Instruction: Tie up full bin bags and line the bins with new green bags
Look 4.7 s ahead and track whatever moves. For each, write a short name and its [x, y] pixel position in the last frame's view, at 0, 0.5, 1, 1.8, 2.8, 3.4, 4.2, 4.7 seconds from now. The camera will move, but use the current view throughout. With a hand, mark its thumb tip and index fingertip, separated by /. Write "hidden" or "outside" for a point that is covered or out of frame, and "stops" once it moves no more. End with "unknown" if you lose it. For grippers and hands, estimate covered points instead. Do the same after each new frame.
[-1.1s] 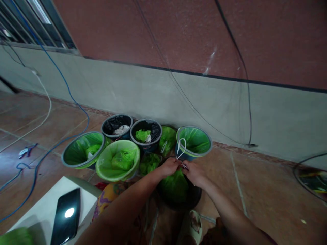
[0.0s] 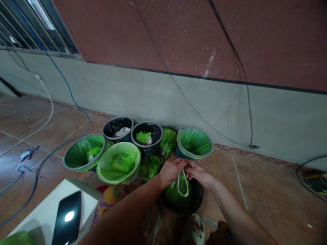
full green bin bag with white drawstring: [178, 191] [179, 187] [177, 185] [179, 187] [177, 186] [179, 188] [179, 185] [177, 189]
left hand: [185, 169]/[185, 168] [180, 164]/[181, 167] [171, 165]/[170, 167] [184, 169]/[183, 171] [178, 168]/[179, 168] [177, 165]/[181, 163] unknown
right hand: [182, 171]/[179, 169] [188, 161]/[187, 165] [194, 169]/[195, 173] [187, 156]/[183, 163] [183, 172]/[182, 175] [181, 166]/[179, 171] [187, 166]/[184, 168] [185, 180]/[180, 168]

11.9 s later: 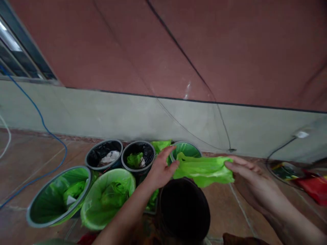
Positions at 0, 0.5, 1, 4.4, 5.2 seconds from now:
new green bin bag: [203, 169] [255, 233] outside [221, 235] outside
left hand: [177, 162]/[177, 149] [222, 202]/[227, 202] [204, 200]/[210, 191] outside/[151, 215] [106, 189]/[102, 147]
right hand: [222, 162]/[216, 159] [318, 209]/[280, 193] [268, 234]/[248, 216] outside/[266, 226] outside

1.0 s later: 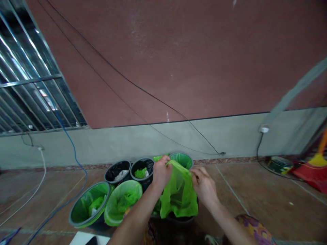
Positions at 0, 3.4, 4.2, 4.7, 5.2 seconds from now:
new green bin bag: [178, 191] [185, 189] [185, 174] [189, 192] [187, 199]
left hand: [167, 165]/[170, 162] [146, 187]/[146, 178] [127, 159]/[125, 146] [148, 198]/[149, 182] [176, 211]/[170, 191]
right hand: [193, 174]/[190, 171] [225, 197]/[224, 192] [249, 169]/[244, 155] [229, 205]/[222, 201] [168, 203]/[163, 203]

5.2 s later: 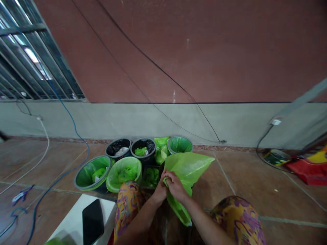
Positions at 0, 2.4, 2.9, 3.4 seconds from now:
new green bin bag: [185, 178] hidden [179, 183] [184, 180]

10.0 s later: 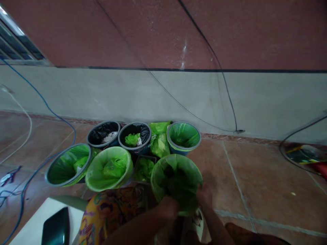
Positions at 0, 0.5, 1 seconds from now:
new green bin bag: [177, 182] [176, 189] [176, 190]
left hand: [172, 216]/[173, 215] [181, 172]/[183, 165] [187, 164]/[185, 164]

